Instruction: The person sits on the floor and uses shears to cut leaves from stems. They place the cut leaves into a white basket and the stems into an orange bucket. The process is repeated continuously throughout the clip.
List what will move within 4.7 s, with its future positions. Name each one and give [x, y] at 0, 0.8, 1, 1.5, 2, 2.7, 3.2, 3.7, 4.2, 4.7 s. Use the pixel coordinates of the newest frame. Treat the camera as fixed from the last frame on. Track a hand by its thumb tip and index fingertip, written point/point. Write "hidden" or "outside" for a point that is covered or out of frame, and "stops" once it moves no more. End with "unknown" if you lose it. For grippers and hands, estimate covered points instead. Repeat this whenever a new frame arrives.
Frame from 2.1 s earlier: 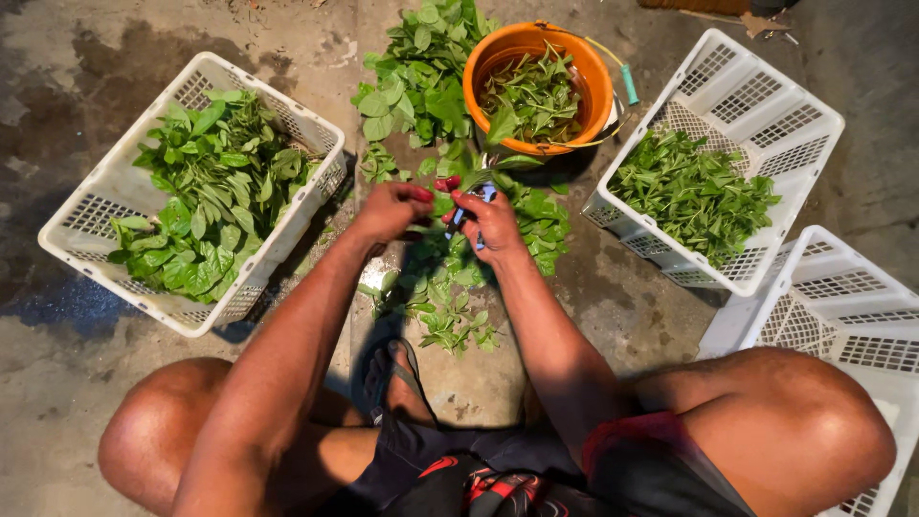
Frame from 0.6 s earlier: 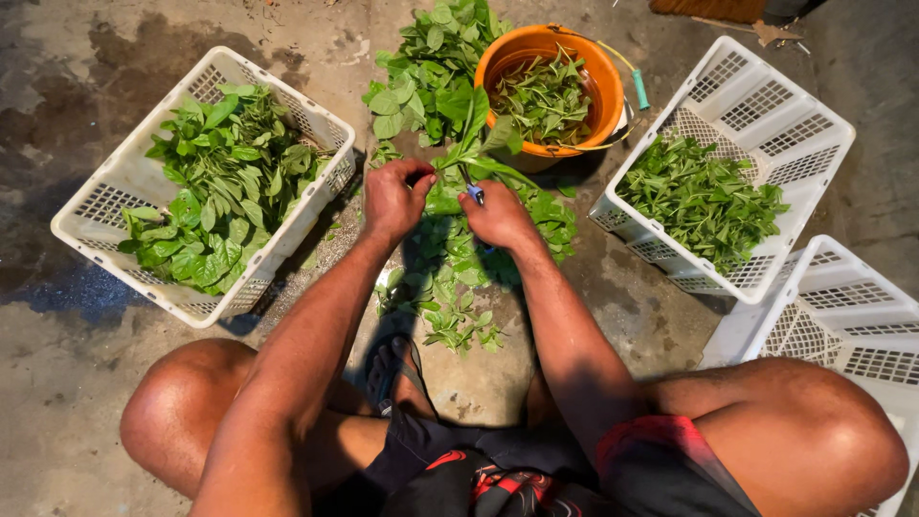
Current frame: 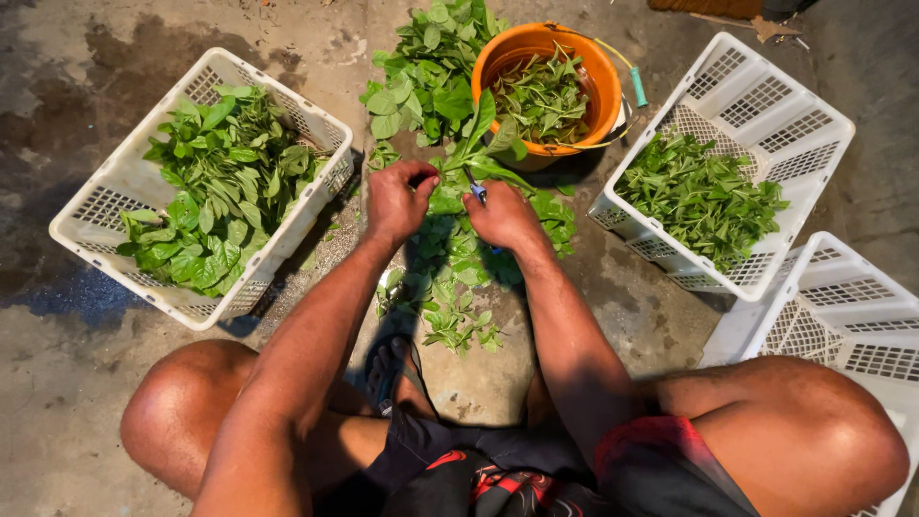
blue-handled shears: [478, 192] [491, 190] [494, 187] [495, 197] [498, 194] [500, 195] [507, 178] [513, 189] stops
long leafy stem: [471, 144] [474, 151] [471, 148] [478, 160] [478, 160] [479, 168] [467, 158] [473, 165] [470, 178] [486, 177]
left hand: [436, 179]/[433, 171] [446, 193]/[447, 183] [446, 195]/[448, 186] [433, 177]/[430, 168] [429, 175]/[427, 165] [431, 183]/[431, 173] [426, 187]/[429, 178] [429, 196]/[433, 189] [429, 205]/[432, 198] [431, 223]/[437, 226]
right hand: [464, 196]/[479, 201] [477, 201]/[491, 180] [480, 198]/[494, 182] [480, 199]/[481, 209] [487, 202]/[491, 213] [485, 199]/[498, 202] [494, 200]/[508, 174] [507, 215]/[512, 184] [510, 218]/[517, 196] [508, 209]/[512, 192]

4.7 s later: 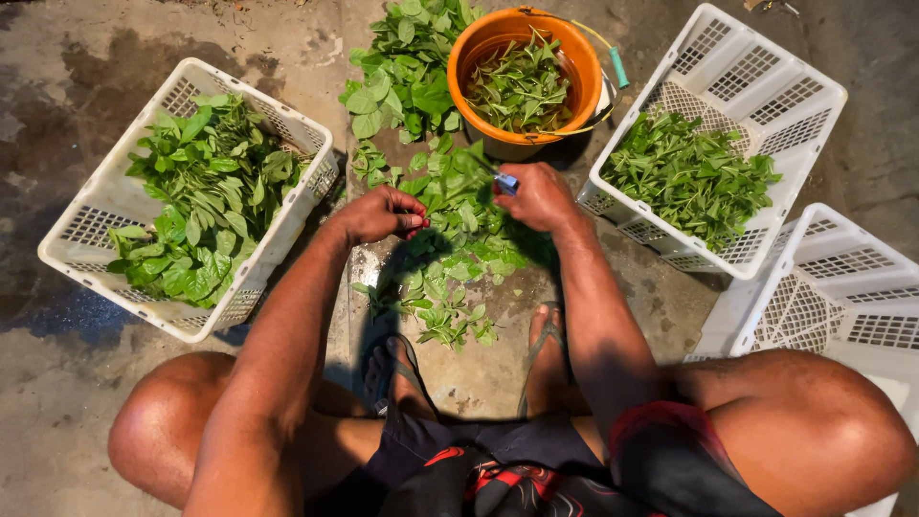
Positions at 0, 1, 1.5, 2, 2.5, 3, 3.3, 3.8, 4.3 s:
blue-handled shears: [504, 181] [526, 107] [410, 222] [418, 206] [428, 196] [439, 197] [447, 187] [441, 197] [462, 197]
long leafy stem: [471, 169] [516, 86] hidden hidden hidden hidden hidden hidden hidden
small leafy sprig: hidden hidden [387, 205] [392, 202] [401, 180] [412, 174] [419, 175] [414, 177] [420, 196]
left hand: [420, 220]/[426, 222] [353, 200]/[345, 200] [361, 223]/[353, 221] [381, 229]/[361, 201] [401, 194]/[398, 185] [392, 173]/[390, 160] [403, 184]/[401, 172] [401, 184]/[392, 179] [412, 193]/[404, 191]
right hand: [496, 201]/[498, 183] [498, 104]/[506, 98] [414, 233]/[407, 214] [412, 216]/[403, 186] [413, 206]/[406, 174] [431, 216]/[440, 202] [439, 203]/[450, 198] [446, 208]/[448, 189] [437, 207]/[445, 187]

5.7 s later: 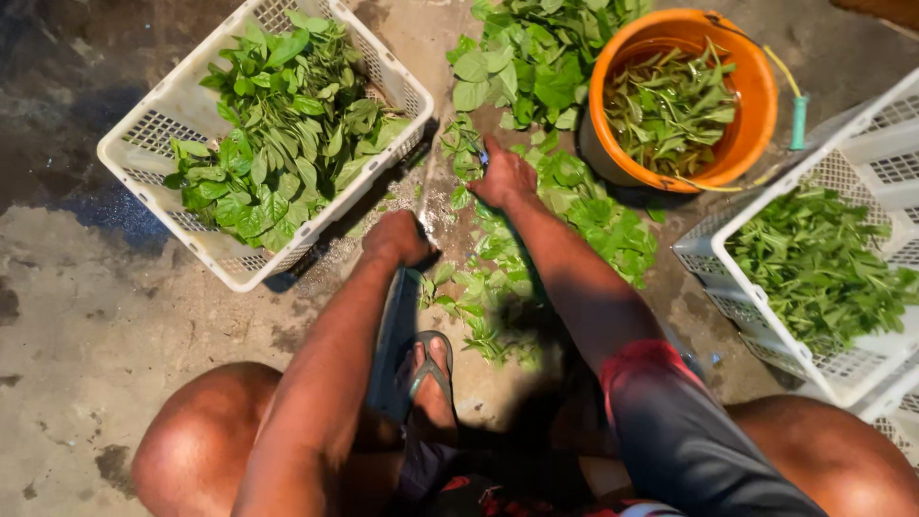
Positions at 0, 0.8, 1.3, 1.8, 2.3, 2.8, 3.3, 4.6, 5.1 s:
blue-handled shears: [482, 158] [493, 248] [483, 153] [474, 144] [509, 213] [482, 161] [510, 282] [532, 317] [539, 326]
left hand: [435, 251]/[414, 238] [428, 295]/[431, 289] [482, 362]/[491, 337] [463, 312]/[456, 284] [423, 279]/[415, 257] [415, 277]/[403, 267] [394, 267]/[387, 250] [493, 374]/[498, 364] [475, 329]/[495, 289]
right hand: [468, 188]/[487, 138] [491, 273]/[487, 263] [479, 172]/[480, 146] [485, 157]/[477, 140] [512, 238]/[498, 232] [488, 177]/[486, 159] [521, 299]/[499, 289] [531, 344]/[529, 329] [539, 354]/[522, 327]

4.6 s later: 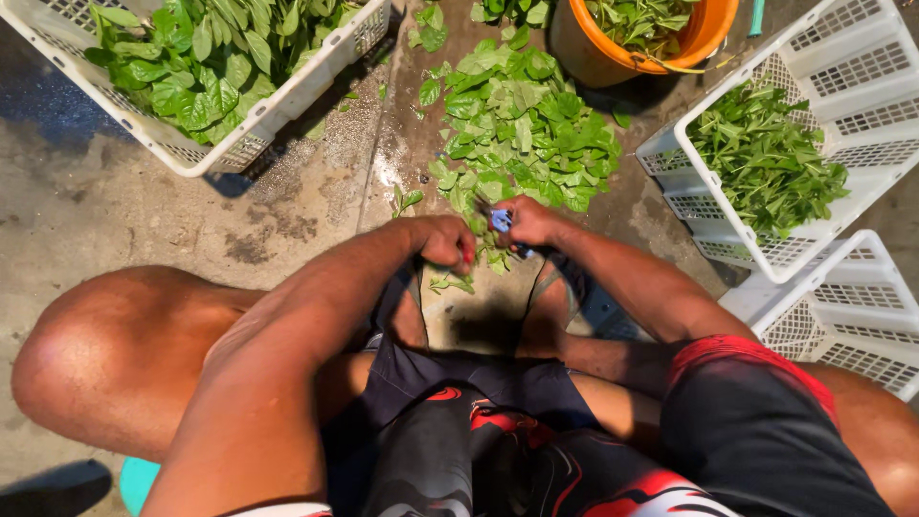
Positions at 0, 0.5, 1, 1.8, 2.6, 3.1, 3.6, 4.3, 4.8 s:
blue-handled shears: [498, 218] [504, 228] [569, 216] [606, 168] hidden hidden hidden [516, 66] [595, 86]
pile of loose cut leaves: [524, 132] [524, 132] [524, 132] [524, 128] [508, 96] [486, 35] outside outside outside
left hand: [460, 271]/[464, 264] [442, 225]/[462, 187] [464, 247]/[475, 231] [454, 191]/[442, 113] [487, 124]/[464, 39] [465, 42]/outside outside outside [493, 78]/[519, 40]
right hand: [497, 244]/[495, 231] [504, 255]/[488, 230] [569, 230]/[556, 221] [577, 198]/[645, 128] [534, 149]/[544, 136] [501, 79]/[506, 76] [503, 26]/[508, 28] [508, 30]/[515, 32] [599, 109]/[602, 105]

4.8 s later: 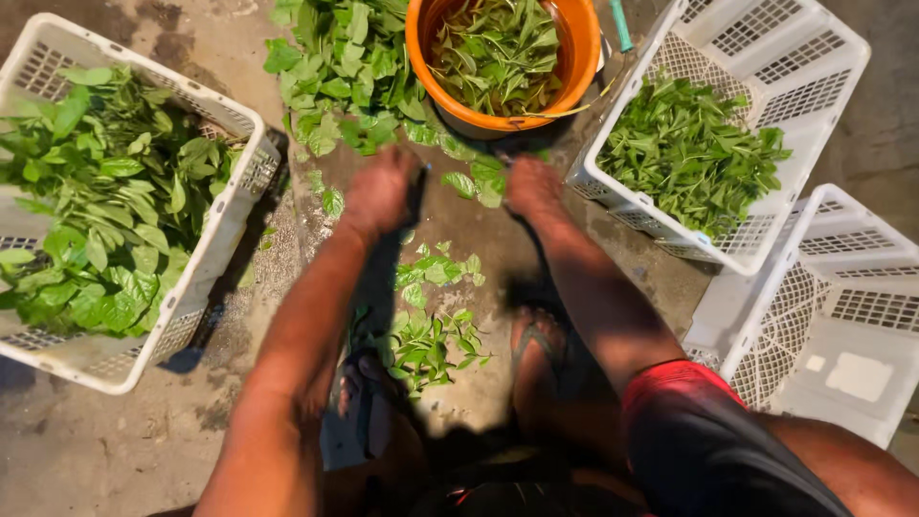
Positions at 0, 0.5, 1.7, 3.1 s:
blue-handled shears: [507, 161] hidden [484, 275] [384, 158]
left hand: [399, 205]/[409, 161] [446, 278]/[473, 258] [409, 311]/[390, 251] [359, 202]/[346, 165]
right hand: [518, 183]/[521, 175] [438, 195]/[445, 163] [497, 302]/[489, 272] [382, 172]/[372, 164]

